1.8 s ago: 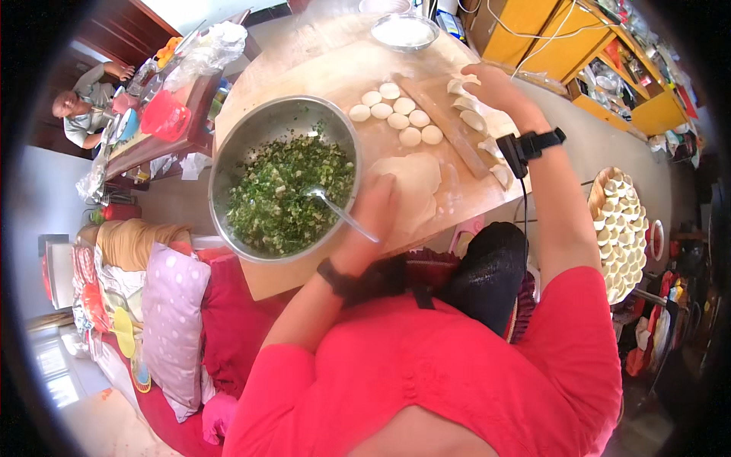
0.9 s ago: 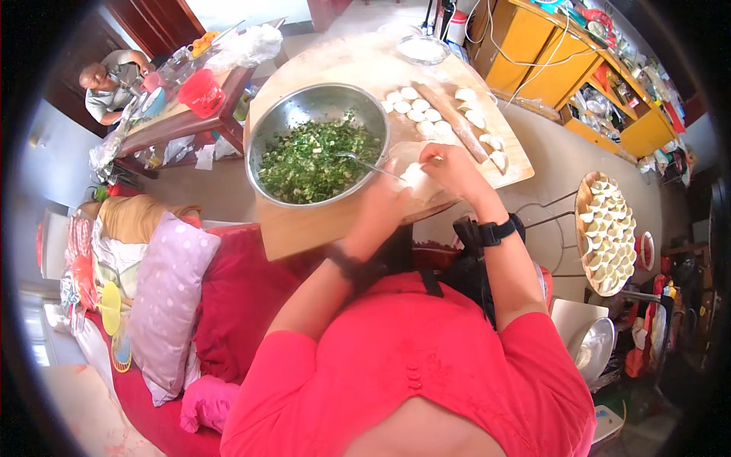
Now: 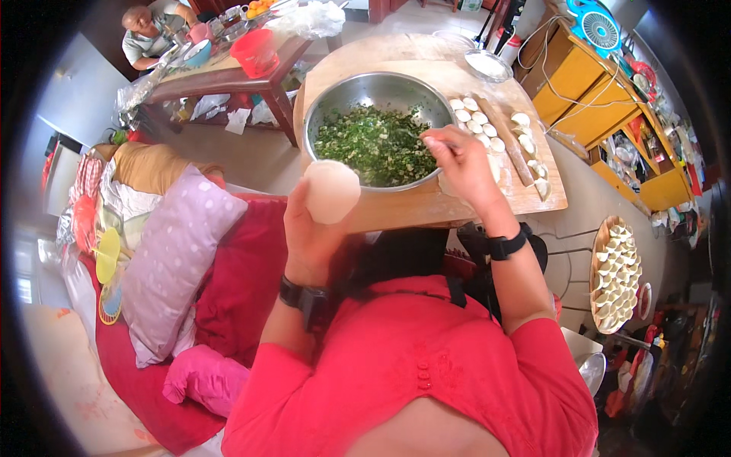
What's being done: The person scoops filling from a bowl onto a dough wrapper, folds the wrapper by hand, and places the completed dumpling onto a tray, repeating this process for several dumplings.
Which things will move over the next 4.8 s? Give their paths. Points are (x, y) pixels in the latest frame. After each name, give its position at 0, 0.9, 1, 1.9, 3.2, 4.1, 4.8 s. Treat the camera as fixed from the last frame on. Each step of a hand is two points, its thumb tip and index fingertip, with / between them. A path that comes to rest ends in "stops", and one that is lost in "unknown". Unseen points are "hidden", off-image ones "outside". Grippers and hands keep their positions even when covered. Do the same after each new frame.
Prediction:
metal spoon: (434, 141) (448, 146) (446, 143) (428, 149) (441, 127) (430, 142) (452, 154)
dumpling wrapper / dumpling: (331, 191) (305, 179) (309, 180) (298, 170) (364, 141) (381, 137) (348, 144)
left hand: (299, 183)/(322, 164) (286, 182)/(295, 152) (289, 180)/(300, 153) (287, 164)/(289, 144) (364, 139)/(367, 123) (390, 130)/(372, 112) (321, 122)/(342, 115)
right hand: (429, 143)/(427, 138) (445, 145)/(437, 146) (442, 142)/(434, 139) (441, 142)/(432, 144) (460, 126)/(447, 124) (450, 136)/(437, 137) (468, 148)/(458, 151)

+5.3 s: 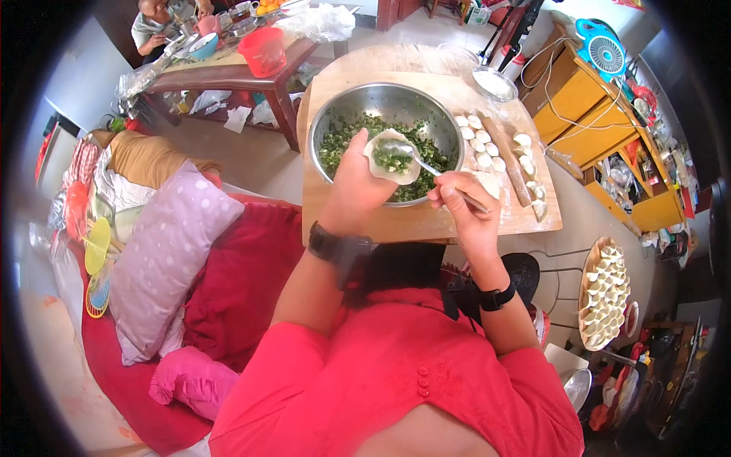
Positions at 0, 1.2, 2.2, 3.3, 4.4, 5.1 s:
dumpling wrapper / dumpling: (392, 158) (406, 161) (421, 166) (421, 164) hidden hidden
left hand: (407, 159)/(396, 137) (406, 141)/(410, 136) (433, 169)/(439, 149) (416, 159)/(428, 135) (419, 168)/(444, 161) (468, 180)/(488, 167)
right hand: (447, 188)/(439, 180) (441, 195)/(436, 178) (440, 167)/(441, 160) (446, 173)/(447, 164) (437, 178)/(429, 169) (471, 191)/(459, 186)

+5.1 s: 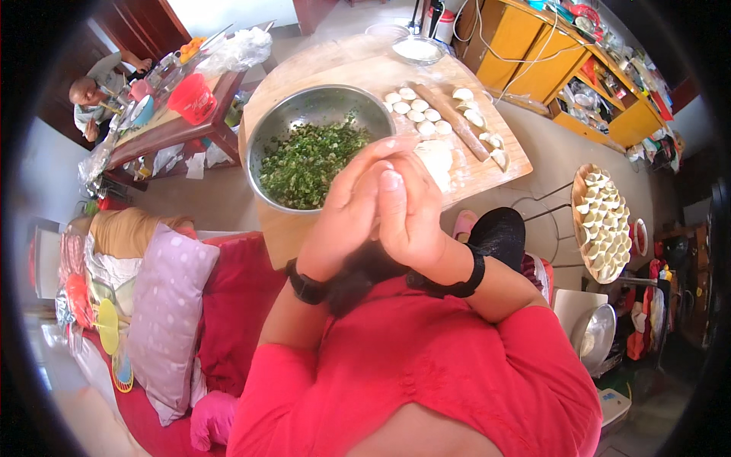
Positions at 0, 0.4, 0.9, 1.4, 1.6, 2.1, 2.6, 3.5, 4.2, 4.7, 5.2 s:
dumpling wrapper / dumpling: hidden (378, 160) (394, 163) (393, 180) (400, 184) (414, 189) (457, 186) (494, 173) (469, 100) (437, 86) (438, 87)
left hand: (380, 164)/(401, 141) (356, 141)/(393, 127) (400, 172)/(400, 130) (400, 185)/(417, 155) (401, 186)/(415, 152) (418, 201)/(432, 176) (472, 197)/(477, 162) (493, 172)/(502, 160) (411, 170)/(411, 155) (417, 165)/(417, 159) (404, 184)/(409, 171)
right hand: (381, 175)/(370, 174) (372, 169)/(375, 152) (396, 159)/(391, 148) (392, 181)/(385, 170) (392, 176)/(386, 166) (407, 183)/(401, 173) (463, 193)/(455, 174) (504, 178)/(508, 157) (467, 105)/(473, 95) (440, 87)/(442, 86) (426, 167)/(428, 164)

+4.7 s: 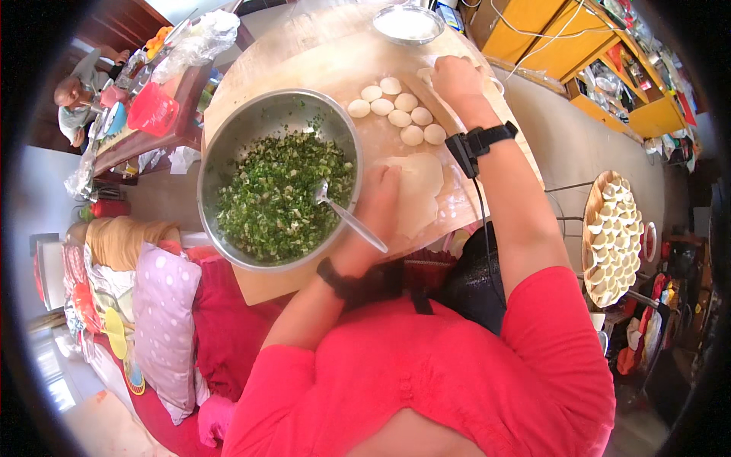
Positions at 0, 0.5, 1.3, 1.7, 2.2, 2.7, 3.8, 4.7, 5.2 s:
metal spoon: (347, 216) (347, 216) (347, 216) (331, 206) (355, 192) (357, 192) (305, 210) (362, 189) (308, 216)
dumpling wrapper / dumpling: (412, 185) (398, 193) (397, 236) (272, 300) (239, 284) (220, 262) (281, 180) (239, 217) (259, 217)
left hand: (399, 184)/(400, 174) (381, 210)/(387, 194) (371, 242)/(377, 231) (266, 299)/(277, 274) (227, 279)/(231, 244) (209, 264)/(216, 235) (246, 167)/(269, 146) (205, 204)/(230, 183) (273, 211)/(241, 183)
right hand: (433, 77)/(437, 74) (409, 188)/(413, 181) (396, 228)/(395, 215) (329, 208)/(329, 193) (357, 185)/(361, 187) (378, 176)/(369, 180) (339, 227)/(331, 207) (357, 183)/(362, 181) (348, 217)/(336, 206)

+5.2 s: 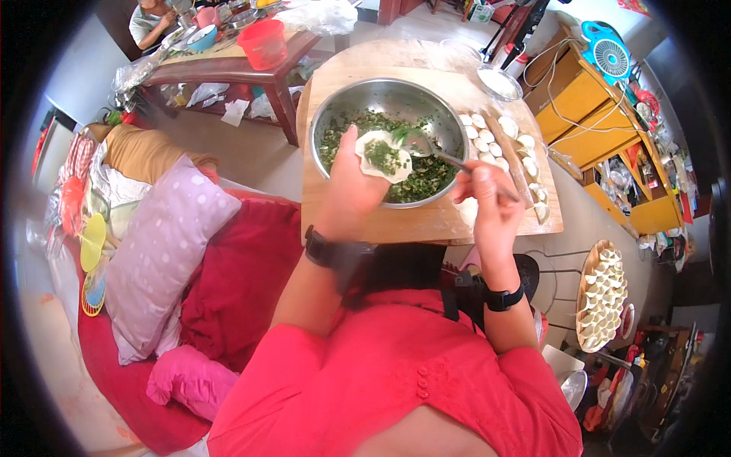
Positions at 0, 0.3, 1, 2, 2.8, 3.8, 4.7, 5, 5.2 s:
metal spoon: (453, 161) (454, 166) (455, 169) (444, 175) hidden (440, 172) stops
dumpling wrapper / dumpling: (384, 157) (391, 157) (394, 161) (390, 161) (420, 176) (430, 176) hidden hidden hidden
left hand: (397, 158)/(372, 127) (399, 140)/(404, 128) (367, 131)/(398, 129) (366, 136)/(385, 133) (399, 136)/(432, 147) (421, 173)/(433, 146) (494, 209)/(511, 212) (493, 211)/(509, 208) (488, 194)/(506, 190)
right hand: (486, 170)/(472, 164) (470, 182)/(462, 172) (479, 166)/(464, 162) (471, 174)/(458, 170) (431, 202)/(424, 183) (436, 189)/(447, 145) (503, 217)/(483, 199) (495, 218)/(483, 207) (492, 210)/(483, 195)

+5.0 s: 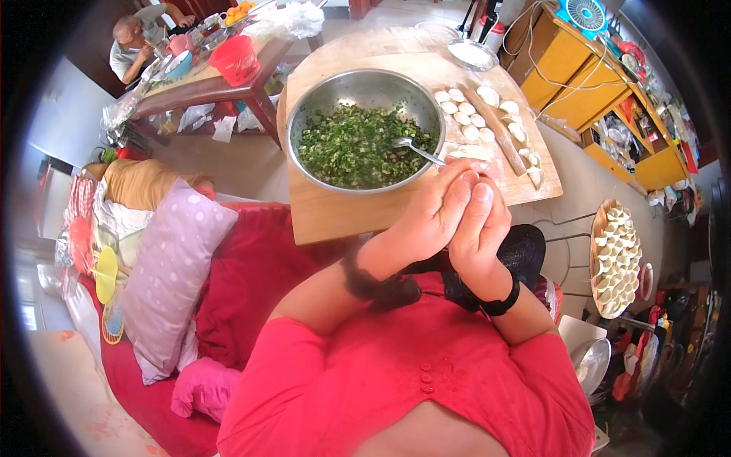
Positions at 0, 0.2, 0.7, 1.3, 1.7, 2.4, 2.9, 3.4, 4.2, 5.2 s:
dumpling wrapper / dumpling: hidden hidden (455, 171) (476, 182) (491, 192) (492, 194) (506, 200) (522, 197) (551, 161) (538, 146)
left hand: (467, 180)/(486, 175) (459, 163)/(480, 157) (459, 185)/(461, 147) (471, 197)/(486, 172) (479, 205)/(494, 189) (492, 205)/(504, 177) (510, 205)/(522, 178) (518, 201)/(526, 183) (479, 167)/(479, 157) (454, 168)/(453, 162)
right hand: (470, 186)/(457, 177) (467, 178)/(457, 165) (455, 177)/(454, 163) (474, 187)/(473, 168) (481, 195)/(479, 177) (494, 196)/(489, 179) (513, 201)/(509, 182) (528, 199)/(528, 180) (545, 163)/(551, 155) (538, 175)/(541, 166)

